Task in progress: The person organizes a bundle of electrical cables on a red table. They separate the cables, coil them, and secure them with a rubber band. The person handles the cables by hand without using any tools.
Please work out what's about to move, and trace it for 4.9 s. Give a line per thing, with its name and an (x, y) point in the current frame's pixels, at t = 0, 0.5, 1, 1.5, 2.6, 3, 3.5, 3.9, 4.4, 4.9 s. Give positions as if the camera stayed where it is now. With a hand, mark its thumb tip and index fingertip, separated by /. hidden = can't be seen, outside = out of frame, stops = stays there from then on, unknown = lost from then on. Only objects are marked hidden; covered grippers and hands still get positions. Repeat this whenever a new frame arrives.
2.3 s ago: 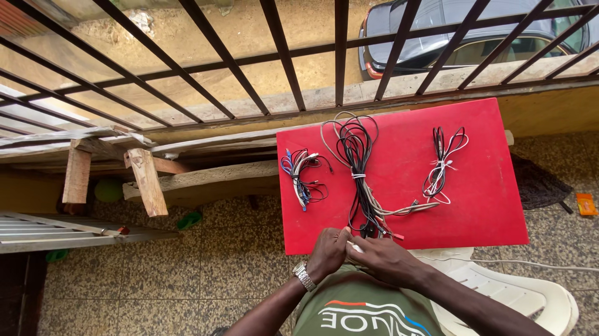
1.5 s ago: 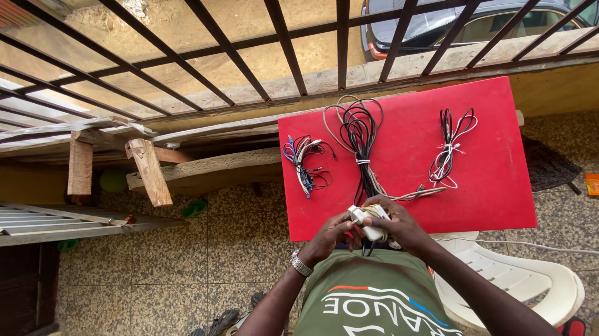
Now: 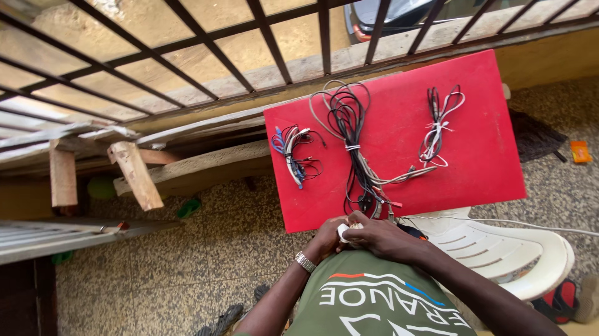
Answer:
white charger with cream cable: (356, 228) (364, 233) (388, 229) (394, 205) (386, 183) (384, 175) (350, 195) (354, 191) (345, 181) (352, 178)
small white plug adapter: (343, 231) (341, 224) (305, 255) hidden hidden hidden hidden hidden hidden hidden
left hand: (346, 214)/(356, 223) (343, 215)/(345, 219) (303, 237)/(311, 253) (328, 216)/(332, 215) (376, 98)/(371, 92) (372, 109)/(369, 101) (326, 190)/(330, 179) (344, 185)/(350, 174) (342, 182)/(341, 168) (351, 179)/(347, 161)
right hand: (356, 243)/(345, 236) (357, 244)/(351, 221) (380, 229)/(382, 214) (388, 202)/(390, 193) (380, 166)/(385, 154) (375, 173)/(381, 158) (348, 202)/(346, 180) (354, 203)/(363, 175) (354, 193)/(360, 175) (363, 187)/(364, 182)

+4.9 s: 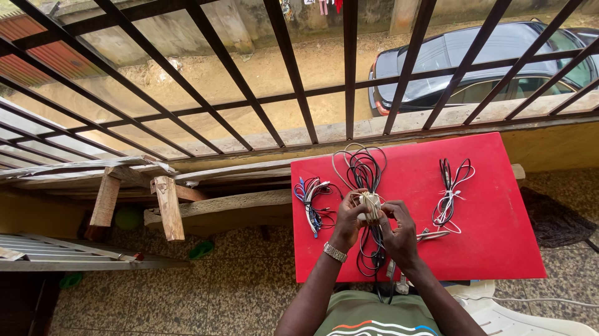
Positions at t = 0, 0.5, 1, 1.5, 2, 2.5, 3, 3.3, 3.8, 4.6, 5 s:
white charger with cream cable: (370, 206) (374, 207) (359, 202) (357, 208) (367, 197) (351, 192) (352, 188) (369, 194) (374, 191) (385, 190) (395, 191)
left hand: (369, 207)/(366, 192) (374, 205)/(368, 196) (350, 191)/(366, 187) (353, 192)/(359, 194) (364, 186)/(361, 181) (345, 177)/(350, 178) (352, 181)/(351, 174) (374, 197)/(373, 172) (363, 181)/(370, 177) (380, 192)/(377, 175) (378, 188)/(377, 181)
right hand: (379, 213)/(380, 209) (388, 211)/(383, 210) (402, 209)/(390, 213) (440, 176)/(431, 182) (373, 209)/(381, 176) (397, 191)/(394, 190) (399, 209)/(416, 169) (377, 195)/(373, 180) (398, 193)/(388, 189) (391, 189)/(391, 182) (402, 187)/(392, 182)

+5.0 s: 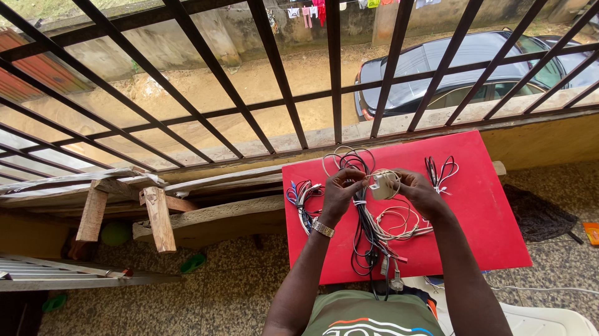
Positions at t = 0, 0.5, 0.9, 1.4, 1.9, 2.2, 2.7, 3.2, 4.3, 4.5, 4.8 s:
white charger with cream cable: (383, 185) (384, 188) (389, 185) (377, 186) (368, 194) (364, 198) (351, 196) (363, 192) (358, 197) (359, 199) (363, 199)
left hand: (367, 182)/(365, 176) (372, 186)/(371, 181) (365, 177)/(364, 177) (368, 184)/(378, 187) (359, 188)/(366, 193) (356, 194)/(359, 198) (349, 200)/(350, 189) (361, 201)/(364, 182) (364, 205)/(365, 192) (365, 206)/(367, 194) (369, 204)/(375, 192)
right hand: (390, 181)/(380, 177) (392, 178)/(378, 171) (392, 179)/(387, 171) (383, 173)/(378, 175) (380, 194)/(378, 179) (408, 166)/(403, 167) (441, 185)/(449, 155) (375, 201)/(371, 206) (372, 205)/(373, 194) (368, 210)/(367, 189) (369, 205)/(369, 178)

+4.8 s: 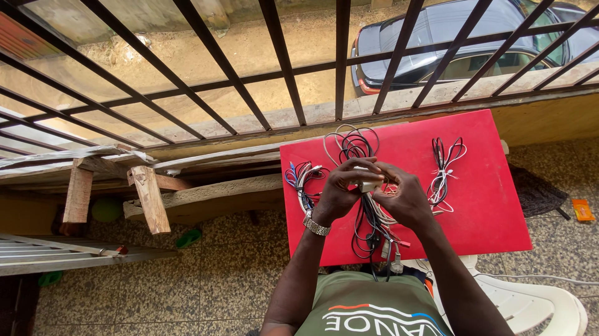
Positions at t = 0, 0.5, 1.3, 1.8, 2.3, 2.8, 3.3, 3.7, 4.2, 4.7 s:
white charger with cream cable: (368, 185) (364, 182) (363, 179) (362, 175) (356, 178) (369, 184) (359, 181) (361, 180) (355, 167) (372, 172)
left hand: (375, 190)/(382, 179) (372, 190)/(372, 175) (376, 190)/(375, 165) (378, 189)/(379, 158) (374, 181)/(374, 158) (382, 189)/(378, 159) (377, 190)/(382, 169) (359, 182)/(380, 168) (357, 171)/(362, 149) (359, 163)/(378, 159)
right hand: (375, 192)/(374, 162) (378, 184)/(376, 171) (379, 182)/(387, 174) (373, 187)/(379, 183) (362, 192)/(382, 171) (373, 197)/(380, 165) (378, 186)/(378, 180) (377, 185)/(373, 179) (385, 180)/(379, 172) (375, 190)/(374, 187)

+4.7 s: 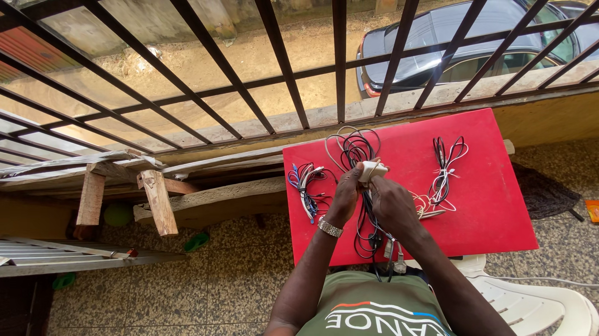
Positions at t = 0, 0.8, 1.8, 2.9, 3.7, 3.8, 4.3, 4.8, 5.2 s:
white charger with cream cable: (372, 172) (352, 175) (333, 191) (295, 218) (378, 189) (389, 184) (374, 185) (382, 182) (375, 181)
left hand: (358, 163)/(378, 159) (346, 167)/(345, 164) (334, 168)/(339, 169) (311, 181)/(321, 191) (368, 157)/(380, 166) (372, 158)/(384, 165) (373, 164)/(380, 167) (379, 170)/(380, 160) (364, 164)/(370, 159)
right hand: (375, 190)/(374, 187) (382, 181)/(380, 176) (463, 184)/(459, 183) (468, 210)/(473, 213) (405, 178)/(403, 153) (399, 172)/(393, 163) (399, 170)/(395, 165) (390, 170)/(383, 160) (386, 184)/(381, 177)

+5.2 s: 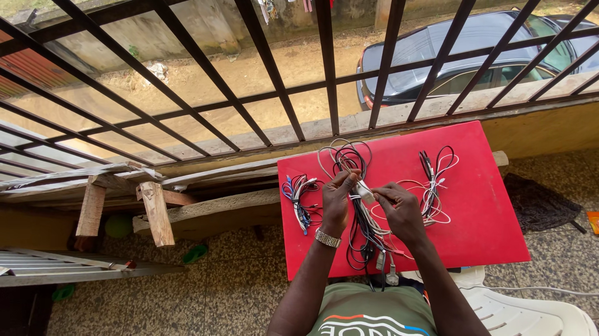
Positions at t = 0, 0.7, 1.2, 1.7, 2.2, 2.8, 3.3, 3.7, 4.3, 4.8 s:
white charger with cream cable: (365, 192) (363, 189) (369, 197) (357, 193) (354, 209) (341, 198) (350, 233) (352, 239) (357, 220) (338, 197)
left hand: (354, 176)/(360, 171) (344, 171)/(356, 173) (364, 178)/(372, 163) (335, 165)/(340, 177) (347, 172)/(359, 158) (331, 168)/(339, 172) (359, 192)/(371, 209) (358, 195)/(359, 209) (341, 182)/(352, 193) (312, 169)/(321, 179)
right hand: (375, 195)/(371, 189) (370, 194)/(369, 189) (369, 181)/(368, 174) (355, 195)/(357, 186) (356, 196)/(352, 190) (364, 205)/(361, 200) (374, 188)/(376, 187) (391, 157)/(399, 161) (350, 187)/(345, 181) (353, 201)/(352, 198)

